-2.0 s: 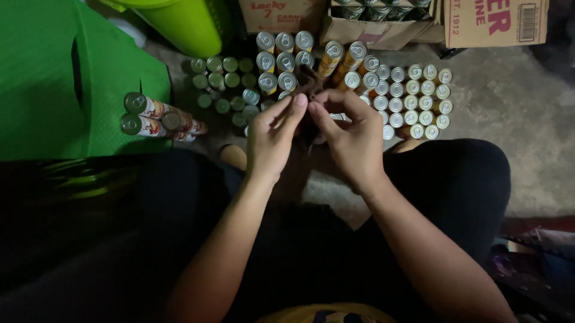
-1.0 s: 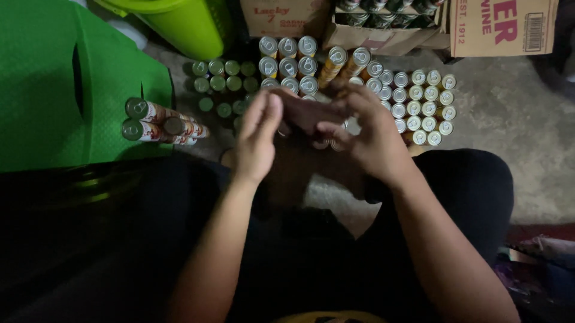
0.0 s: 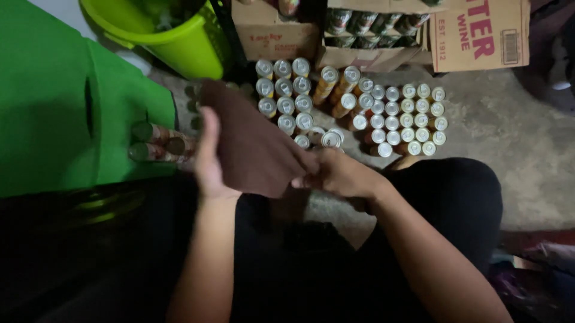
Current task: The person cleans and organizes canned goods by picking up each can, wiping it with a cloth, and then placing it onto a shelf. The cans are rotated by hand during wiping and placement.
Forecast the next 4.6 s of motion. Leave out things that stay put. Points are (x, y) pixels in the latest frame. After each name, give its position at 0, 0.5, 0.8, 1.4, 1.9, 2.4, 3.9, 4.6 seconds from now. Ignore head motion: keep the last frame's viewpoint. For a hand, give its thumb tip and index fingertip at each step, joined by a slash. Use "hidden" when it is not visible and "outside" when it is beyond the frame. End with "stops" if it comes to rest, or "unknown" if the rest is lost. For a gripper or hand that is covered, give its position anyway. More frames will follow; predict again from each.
dark brown cloth: (254, 148) (259, 134) (273, 139) (311, 130) (307, 133) (286, 138) (302, 130) (308, 128)
left hand: (211, 117)/(234, 102) (221, 115)/(253, 105) (224, 112)/(242, 96) (299, 131)/(290, 119) (303, 132)/(299, 121) (299, 130)/(295, 118) (281, 119)/(277, 104) (310, 129)/(315, 120)
right hand: (296, 185)/(311, 174) (305, 133)/(285, 147) (322, 122)/(290, 131) (320, 128)/(313, 114) (307, 146)/(306, 129) (319, 152)/(301, 124) (320, 122)/(304, 125) (321, 131)/(315, 123)

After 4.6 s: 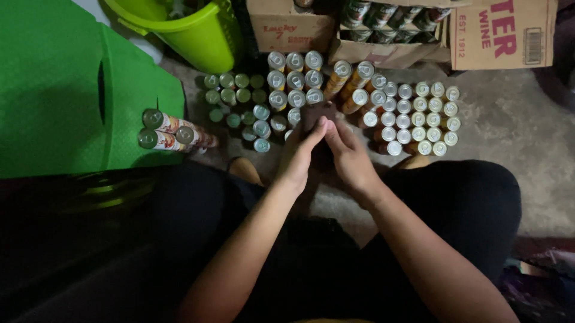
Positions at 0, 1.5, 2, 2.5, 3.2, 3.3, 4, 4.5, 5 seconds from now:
dark brown cloth: (318, 121) (369, 98) (332, 147) (351, 117) (346, 117) (334, 160) (356, 131) (320, 168) (372, 119)
white and yellow Century tuna can: hidden (265, 85) (297, 117) (329, 149) (327, 150) (329, 137) (324, 151) (323, 142) (322, 139)
left hand: (320, 121)/(326, 113) (247, 89)/(259, 98) (310, 131)/(333, 129) (315, 132)/(335, 133) (308, 130)/(331, 128) (310, 126)/(332, 126) (306, 124)/(331, 124) (297, 122)/(332, 129) (337, 150)/(327, 122)
right hand: (332, 124)/(326, 116) (384, 77)/(365, 83) (329, 167)/(330, 140) (346, 134)/(357, 122) (343, 135)/(355, 121) (335, 173)/(339, 150) (343, 142)/(358, 118) (327, 177)/(331, 150) (367, 122)/(383, 102)

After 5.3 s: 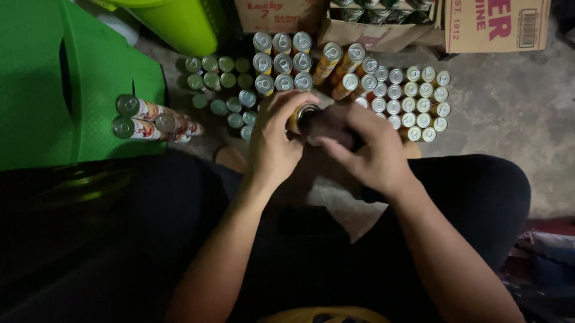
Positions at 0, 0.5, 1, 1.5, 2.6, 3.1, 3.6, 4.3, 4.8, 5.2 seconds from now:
dark brown cloth: (329, 127) (317, 127) (324, 123) (321, 130) (350, 127) (334, 115) (319, 125) (339, 114) (307, 138) (322, 126)
white and yellow Century tuna can: (302, 118) (300, 123) (298, 128) (304, 122) (284, 93) (291, 108) (290, 103) (288, 105) (281, 108) (288, 114)
left hand: (301, 133)/(310, 97) (295, 133)/(310, 106) (295, 134)/(308, 107) (294, 129)/(311, 103) (271, 94)/(265, 74) (277, 95)/(294, 92) (278, 95)/(289, 88) (289, 108)/(281, 94) (272, 105)/(266, 96) (275, 98)/(288, 98)
right hand: (325, 144)/(331, 113) (318, 142)/(329, 124) (317, 138)/(329, 116) (318, 142)/(327, 123) (364, 98)/(341, 105) (322, 125)/(334, 106) (316, 143)/(323, 117) (315, 126)/(327, 112) (310, 157)/(309, 126) (328, 141)/(315, 116)

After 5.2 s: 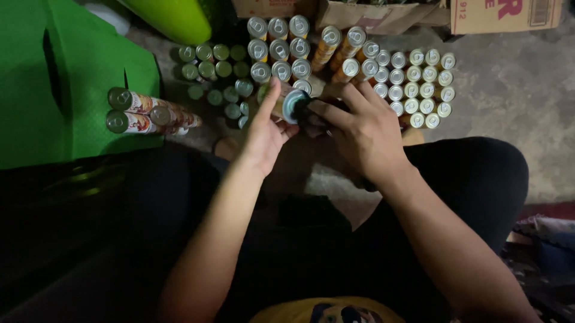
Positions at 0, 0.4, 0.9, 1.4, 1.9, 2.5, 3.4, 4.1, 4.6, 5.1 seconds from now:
dark brown cloth: (322, 115) (366, 90) (311, 113) (340, 136) (363, 121) (359, 115) outside outside outside outside
white and yellow Century tuna can: (286, 103) (297, 115) (281, 106) (287, 101) (318, 112) (308, 99) outside outside hidden hidden
left hand: (271, 87)/(286, 87) (276, 96)/(293, 99) (273, 94)/(291, 98) (257, 86)/(284, 79) (291, 99)/(326, 110) (305, 104)/(311, 83) outside outside outside unknown
right hand: (328, 131)/(313, 105) (344, 100)/(359, 82) (318, 132)/(317, 97) (347, 105)/(326, 108) (383, 85)/(347, 89) (342, 105)/(347, 100) outside outside outside outside

